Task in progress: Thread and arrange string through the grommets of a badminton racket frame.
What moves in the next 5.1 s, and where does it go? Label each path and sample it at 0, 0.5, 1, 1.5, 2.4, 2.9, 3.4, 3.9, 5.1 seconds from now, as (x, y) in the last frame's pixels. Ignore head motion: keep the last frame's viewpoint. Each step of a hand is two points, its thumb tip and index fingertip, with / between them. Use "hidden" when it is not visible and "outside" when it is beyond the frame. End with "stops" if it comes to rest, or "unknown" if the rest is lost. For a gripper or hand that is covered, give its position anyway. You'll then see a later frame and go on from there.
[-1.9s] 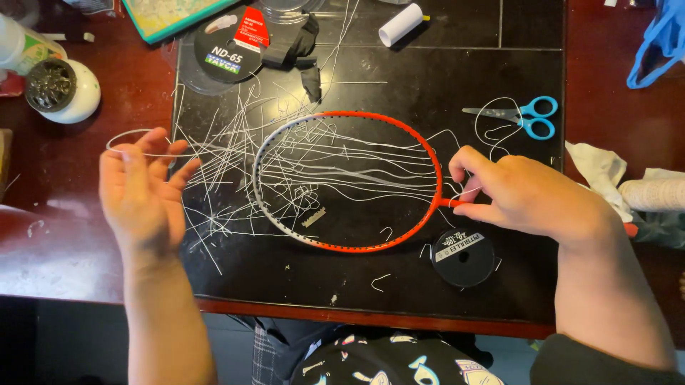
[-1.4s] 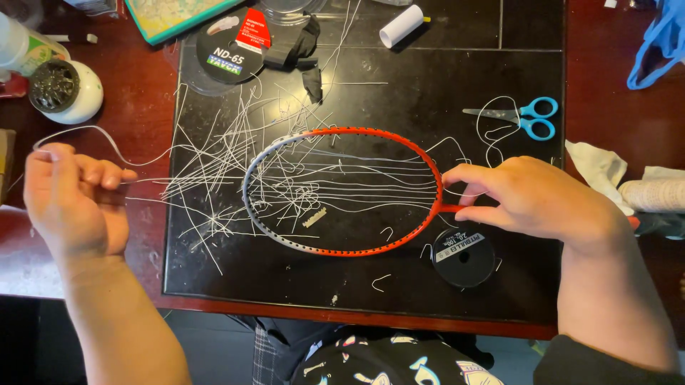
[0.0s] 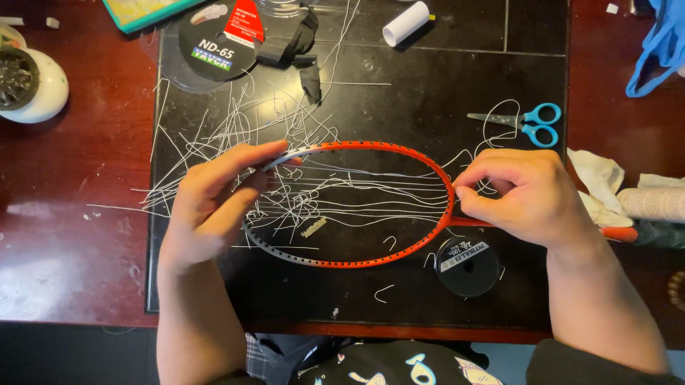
red and white badminton racket: (349, 203) (348, 204) (340, 203) (332, 196) (329, 196) (332, 199) (331, 199) (333, 199) (334, 194)
long white racket string: (380, 195) (388, 194) (398, 189) (407, 185) (406, 179) (420, 179) (419, 179) (400, 185) (384, 181)
left hand: (256, 189)/(279, 146) (252, 195)/(280, 149) (242, 191)/(269, 146) (244, 170)/(254, 136) (237, 169)/(254, 135) (242, 172)/(257, 136) (246, 168)/(257, 140) (244, 166)/(255, 141) (240, 160)/(248, 134)
right hand: (464, 194)/(464, 184) (478, 178)/(487, 174) (532, 125)/(544, 120) (620, 109)/(677, 95) (535, 135)/(536, 137) (642, 121)/(649, 122) (616, 126)/(633, 123) (451, 215)/(460, 186) (438, 220)/(430, 212)

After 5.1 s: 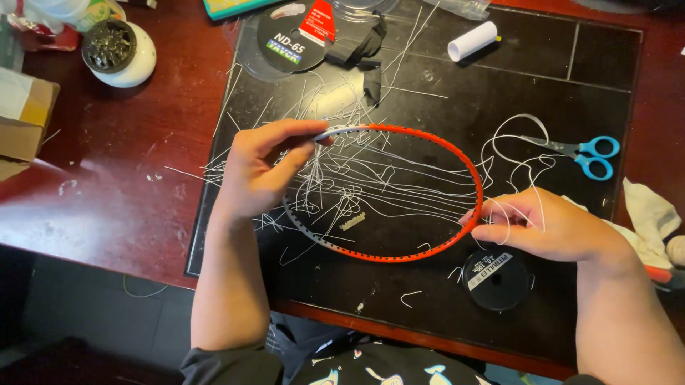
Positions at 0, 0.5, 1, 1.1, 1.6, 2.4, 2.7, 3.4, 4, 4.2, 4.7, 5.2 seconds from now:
long white racket string: (428, 190) (433, 189) (438, 189) (441, 188) (439, 191) (435, 197) (441, 200) (440, 196) (435, 203) (453, 212) (413, 200) (410, 208)
left hand: (309, 145)/(321, 123) (284, 119)/(283, 117) (308, 131)/(305, 115) (326, 146)/(319, 138) (400, 177)/(394, 172) (310, 158)/(308, 153) (295, 149)/(299, 159) (304, 153)/(305, 152) (283, 145)/(291, 169) (192, 149)/(192, 170) (190, 147)/(155, 143) outside
right hand: (479, 235)/(470, 227) (496, 233)/(481, 225) (496, 231)/(482, 224) (496, 233)/(481, 225) (486, 233)/(472, 225) stops

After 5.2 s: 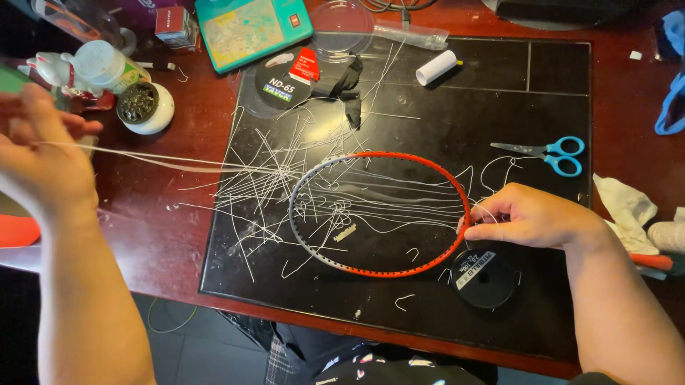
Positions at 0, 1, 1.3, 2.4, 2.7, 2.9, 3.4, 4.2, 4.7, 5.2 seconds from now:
red and white badminton racket: (380, 214) (382, 228) (382, 225) (392, 236) (392, 235) (390, 230) (390, 227) (385, 224) (379, 223) (377, 220)
long white racket string: (353, 196) (349, 212) (347, 213) hidden hidden (402, 211) (402, 211) (412, 203) (428, 205) (431, 211)
left hand: (38, 93)/(41, 99) (114, 117)/(90, 137) (104, 114)/(88, 127) unknown
right hand: (468, 237)/(457, 234) (484, 215)/(469, 241) (489, 218)/(475, 239) (495, 258)/(470, 251) (494, 258)/(472, 253) (492, 254)/(470, 250) (492, 257)/(492, 253) (485, 202)/(477, 199) (583, 164)/(570, 173) (681, 129)/(674, 137)

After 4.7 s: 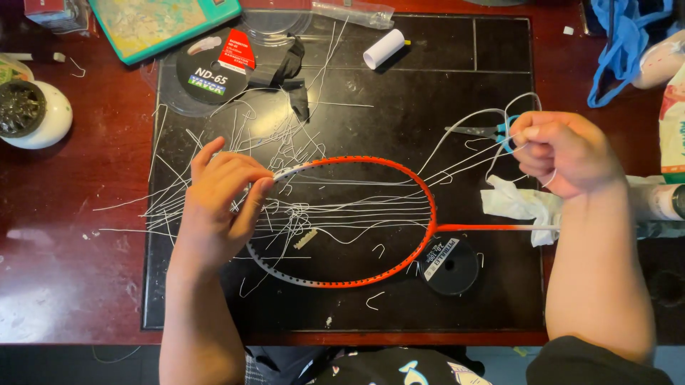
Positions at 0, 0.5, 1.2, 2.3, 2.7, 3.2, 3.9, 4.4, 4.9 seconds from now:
long white racket string: (391, 198) (392, 197) (391, 201) (357, 213) (372, 207) (380, 201) (378, 209) (382, 206) (368, 206)
left hand: (269, 181)/(268, 180) (267, 179)/(263, 176) (262, 177)/(262, 175) (238, 173)/(271, 186) (273, 215)/(273, 200) (259, 209)/(255, 199) (262, 204)/(258, 193) (265, 207)/(262, 195) (265, 212)/(261, 200)
right hand: (532, 135)/(520, 145) (610, 93)/(605, 101) (597, 109)/(619, 96) (448, 179)/(444, 175) (469, 176)/(465, 178) (519, 139)/(519, 141) (534, 142)/(542, 127) (433, 185)/(430, 186) (452, 162)/(455, 163)

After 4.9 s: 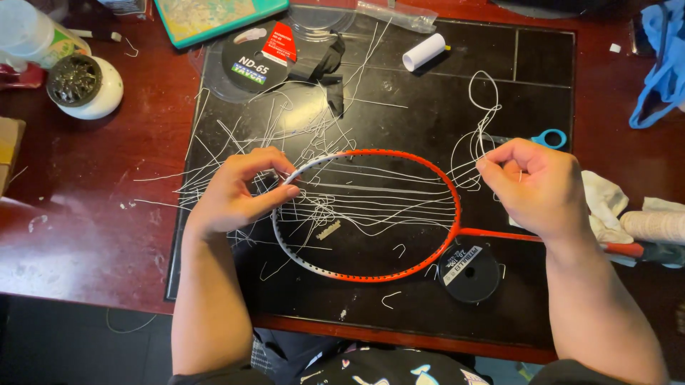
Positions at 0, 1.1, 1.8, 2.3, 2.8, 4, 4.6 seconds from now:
long white racket string: (407, 197) (417, 191) (411, 194) (414, 199) (418, 195) (429, 199) (417, 200)
left hand: (296, 195)/(293, 184) (283, 184)/(287, 176) (281, 178)/(286, 167) (292, 190)/(300, 170) (285, 185)/(292, 164) (289, 184)/(297, 168) (291, 186)/(299, 170)
right hand: (482, 167)/(484, 168) (461, 210)/(454, 205) (464, 205)/(458, 199) (480, 177)/(477, 176) (614, 131)/(605, 131) (629, 113)/(630, 103) (466, 164)/(463, 162)

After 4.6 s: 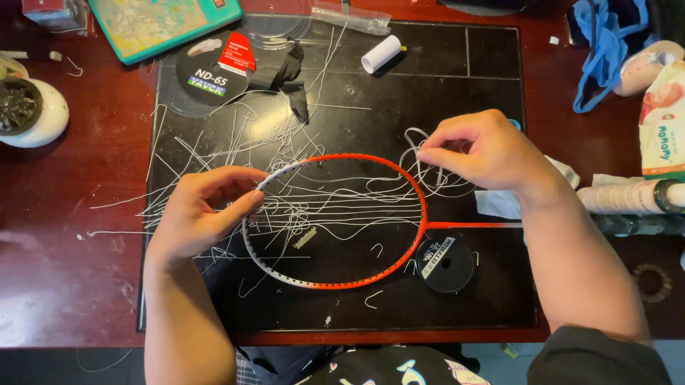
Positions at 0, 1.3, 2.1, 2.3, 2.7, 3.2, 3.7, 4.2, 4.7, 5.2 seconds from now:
red and white badminton racket: (335, 221) (321, 222) (320, 223) (320, 222) (324, 222) (324, 222) (323, 225) (324, 227) (323, 228) (319, 229)
long white racket string: (385, 199) (380, 200) (378, 201) (380, 198) (389, 193) (388, 193) (387, 196) (370, 204) (380, 201) (377, 200)
left hand: (259, 198)/(265, 181) (247, 196)/(251, 183) (245, 196)/(250, 182) (245, 194)/(250, 180) (250, 195)/(255, 182) (250, 196)/(254, 183) (249, 199)/(253, 187) (252, 201)/(253, 190) (250, 201)/(251, 192) (245, 201)/(247, 191)
right hand: (427, 159)/(424, 158) (454, 161)/(439, 150) (472, 192)/(461, 189) (489, 162)/(478, 164) (498, 122)/(490, 125) (511, 114)/(499, 115) (602, 77)/(594, 74) (416, 171)/(408, 157) (506, 106)/(512, 112) (621, 105)/(620, 102)

